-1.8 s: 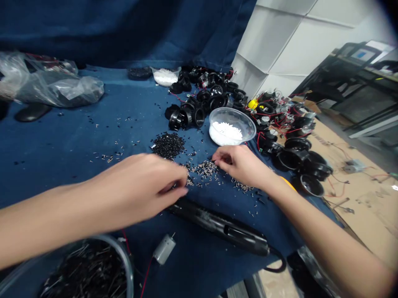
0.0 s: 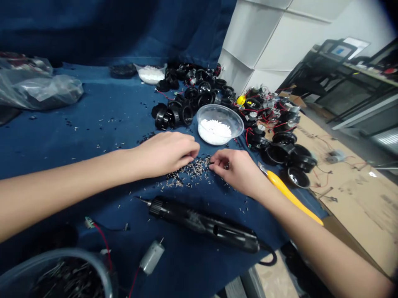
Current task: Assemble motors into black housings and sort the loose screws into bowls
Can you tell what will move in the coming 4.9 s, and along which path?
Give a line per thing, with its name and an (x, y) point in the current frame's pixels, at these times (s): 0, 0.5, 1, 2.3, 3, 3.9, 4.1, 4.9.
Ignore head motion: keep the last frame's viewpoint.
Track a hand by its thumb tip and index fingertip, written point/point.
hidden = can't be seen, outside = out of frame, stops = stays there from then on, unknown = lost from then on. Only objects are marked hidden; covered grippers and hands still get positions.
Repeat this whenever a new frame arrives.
left hand: (187, 160)/(188, 163) (206, 156)/(202, 158) (205, 145)/(193, 153) (211, 155)/(207, 158) unknown
right hand: (215, 166)/(213, 166) (216, 164)/(215, 164) (214, 168)/(213, 169) (228, 157)/(231, 162) (219, 175)/(216, 176) (183, 221)/(178, 230) (231, 163)/(227, 160) (227, 159)/(226, 162)

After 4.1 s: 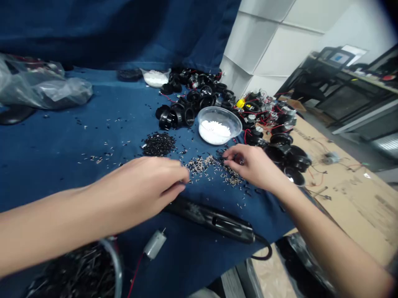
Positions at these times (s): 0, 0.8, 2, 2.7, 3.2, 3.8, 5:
small bunch of black screws: hidden hidden hidden (213, 160) (197, 152) (199, 158) (196, 163)
right hand: (230, 161)/(226, 158) (227, 158)/(226, 160) (232, 160)/(235, 161) (220, 161)/(224, 164) (217, 162)/(215, 163) (223, 148)/(226, 154) (213, 148)/(213, 151)

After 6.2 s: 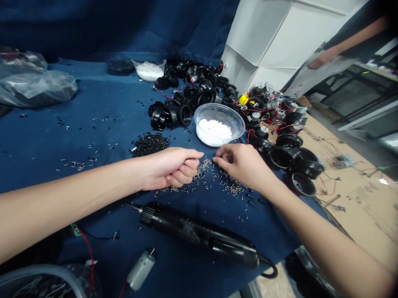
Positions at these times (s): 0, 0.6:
left hand: (206, 156)/(187, 165) (196, 155)/(179, 169)

